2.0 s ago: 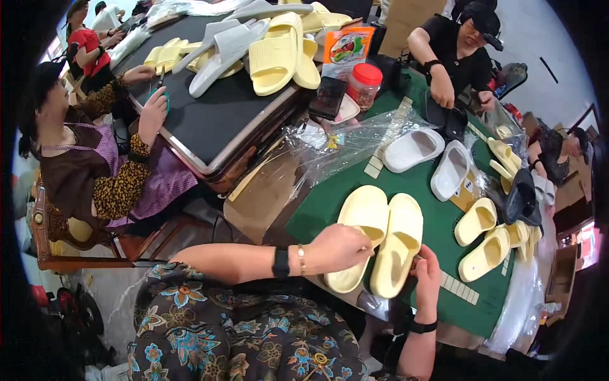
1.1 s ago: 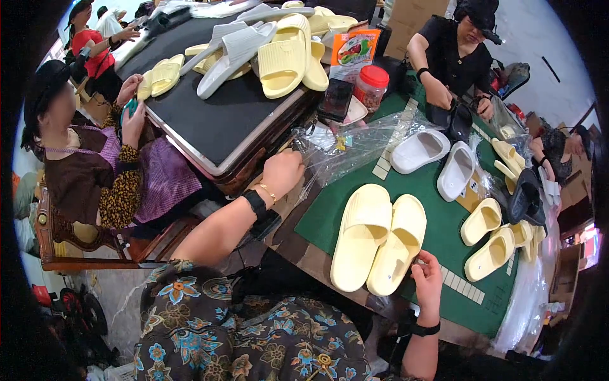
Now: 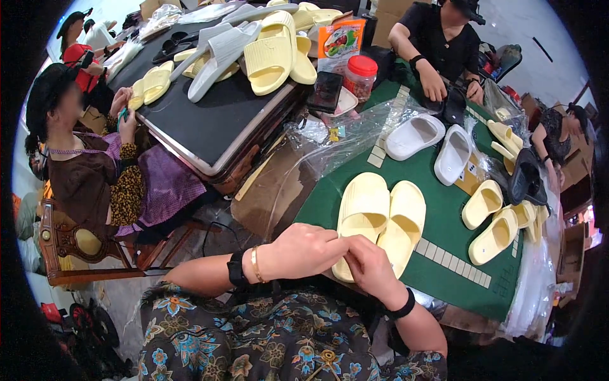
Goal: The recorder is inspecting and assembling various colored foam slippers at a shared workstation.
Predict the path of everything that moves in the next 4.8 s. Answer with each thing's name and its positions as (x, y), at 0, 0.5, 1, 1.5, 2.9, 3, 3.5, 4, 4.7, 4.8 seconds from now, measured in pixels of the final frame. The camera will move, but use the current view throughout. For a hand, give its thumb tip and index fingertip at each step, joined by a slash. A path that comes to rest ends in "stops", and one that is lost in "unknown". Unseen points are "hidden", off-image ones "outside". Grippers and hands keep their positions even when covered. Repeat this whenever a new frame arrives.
thin clear plastic tie: (341, 240) (361, 245) (465, 277) (451, 265) (455, 254) (454, 254) (384, 267) (379, 276) (352, 282) (349, 289)
left hand: (340, 256)/(339, 248) (286, 180)/(277, 169) (304, 146)/(296, 145) (235, 149)/(235, 115) unknown
right hand: (345, 252)/(339, 241) (367, 251)/(363, 245) (487, 273)/(476, 270) (467, 269)/(458, 265) (447, 269)/(440, 262) (446, 269)/(439, 262) (379, 272)/(375, 259) (364, 286)/(361, 270) (379, 290)/(381, 284) (371, 297)/(374, 291)

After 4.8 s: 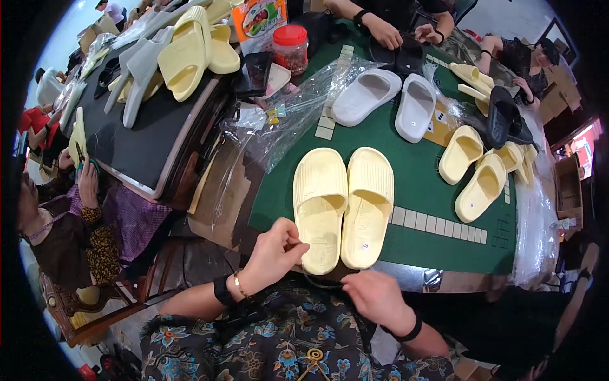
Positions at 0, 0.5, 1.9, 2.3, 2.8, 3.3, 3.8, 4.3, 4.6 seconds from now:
pale yellow foam slipper: (320, 210) (320, 210) (311, 225) (313, 227) (313, 230) (314, 231) (314, 239) stops
pale yellow foam slipper: (367, 207) (367, 207) (369, 222) (370, 224) (366, 229) (364, 230) (357, 238) stops
thin clear plastic tie: (322, 284) (332, 239) (347, 174) (349, 172) (352, 188) (351, 180) (351, 177) (355, 183) (349, 182)
left hand: (306, 242)/(296, 237) (318, 233)/(312, 221) (307, 168)/(306, 170) (313, 167)/(313, 169) (311, 169)/(311, 169) (310, 172)/(310, 172) (337, 177)/(335, 173) (339, 183)/(337, 178) (339, 185)/(338, 180)
right hand: (349, 286)/(351, 280) (351, 250)/(356, 254) (382, 177)/(387, 180) (388, 173)/(389, 175) (389, 192)/(392, 189) (390, 184)/(395, 188) (372, 170)/(370, 172) (377, 193)/(376, 188) (357, 190)/(358, 184)

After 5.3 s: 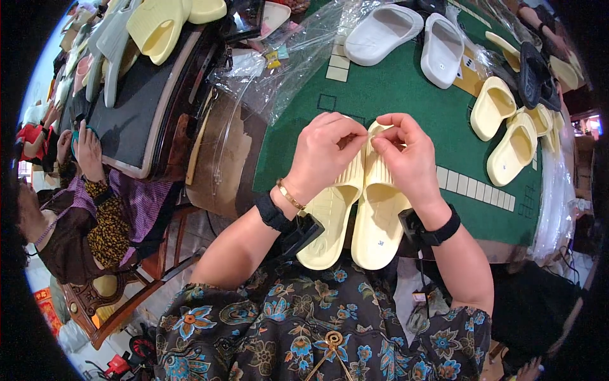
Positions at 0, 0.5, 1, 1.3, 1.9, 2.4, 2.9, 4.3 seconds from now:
pale yellow foam slipper: (332, 205) (332, 205) (332, 205) (332, 205) (333, 189) (520, 84) (500, 112) (500, 112)
pale yellow foam slipper: (380, 202) (380, 202) (380, 202) (380, 202) (389, 196) (533, 122) (519, 91) (519, 91)
pale yellow foam slipper: (156, 27) (156, 27) (156, 27) (156, 27) (165, 23) (180, 35) (354, 194) (353, 181)
pale yellow foam slipper: outside outside outside outside outside outside (451, 161) (412, 183)
left hand: (359, 139)/(359, 133) (362, 140)/(360, 135) (373, 144)/(370, 138) (375, 147)/(373, 141) (166, 52)/(159, 59) (170, 76)/(174, 59) (296, 191)/(308, 164) (225, 134)/(223, 125)
right hand: (378, 140)/(381, 124) (377, 140)/(381, 125) (385, 142)/(385, 127) (388, 144)/(387, 129) (403, 197)/(413, 147) (549, 142)/(571, 132) (485, 131)/(470, 116) (438, 179)/(444, 151)

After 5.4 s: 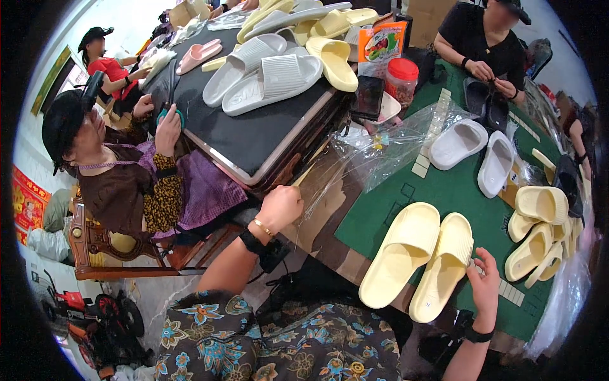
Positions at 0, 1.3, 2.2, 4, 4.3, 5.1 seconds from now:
thin clear plastic tie: hidden hidden hidden (428, 287) (462, 282) (411, 287)
left hand: (301, 202)/(294, 203) (287, 214)/(283, 213) (290, 202)/(287, 203) (325, 224)/(316, 209) (307, 188)/(303, 188) (379, 285)/(391, 273)
right hand: (470, 272)/(478, 251) (473, 271)/(480, 250) outside (436, 297)/(435, 296) (444, 296)/(443, 294) (426, 306)/(428, 303)

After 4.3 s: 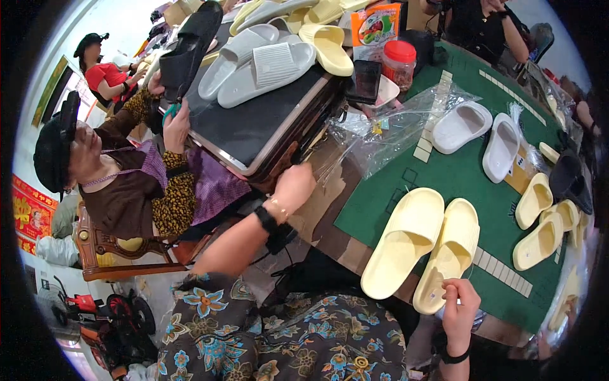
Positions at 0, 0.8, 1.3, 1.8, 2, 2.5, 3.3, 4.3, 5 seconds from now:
pale yellow foam slipper: (449, 253) (449, 253) (449, 253) (449, 253) (449, 253) (449, 253) (435, 257) stops
thin clear plastic tie: (468, 271) (415, 276) (405, 299) (436, 242) (438, 226) (445, 202) stops
left hand: (308, 176)/(304, 177) (383, 274)/(394, 262) (386, 301)/(378, 293) (403, 233)/(405, 228) (399, 194)/(392, 192) (419, 186)/(417, 184) (440, 201)/(438, 198) stops
right hand: (450, 286)/(448, 284) (432, 296)/(433, 293) (429, 294)/(430, 296) (465, 262)/(465, 252) (487, 229)/(490, 222) (475, 202)/(476, 196) (454, 202)/(452, 203) stops

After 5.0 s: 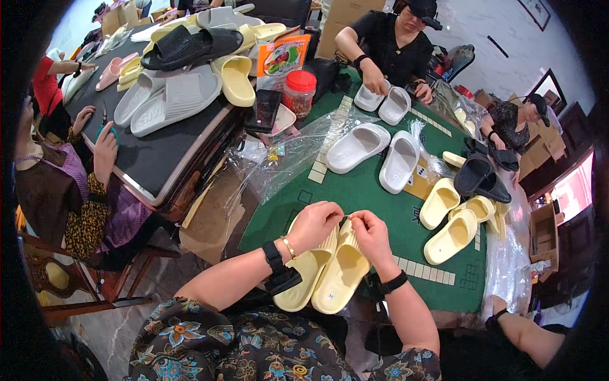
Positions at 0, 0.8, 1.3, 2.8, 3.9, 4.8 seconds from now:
pale yellow foam slipper: (306, 267) (306, 267) (306, 267) (376, 240) (440, 203) hidden
pale yellow foam slipper: (342, 268) (342, 268) (342, 268) (443, 248) (466, 208) hidden
light gray foam slipper: (177, 100) (177, 100) (177, 100) (179, 101) (349, 236) (318, 235)
light gray foam slipper: (137, 96) (137, 96) (137, 96) (141, 96) (388, 265) (347, 261)
left hand: (338, 217)/(337, 214) (339, 219)/(339, 217) (339, 220)/(340, 217) (185, 113)/(170, 107) (321, 252)/(319, 223) (246, 205)/(236, 204)
right hand: (354, 219)/(352, 220) (356, 219)/(356, 221) (354, 222)/(353, 223) (452, 225)/(465, 208) (424, 254)/(420, 240) (386, 252)/(391, 237)

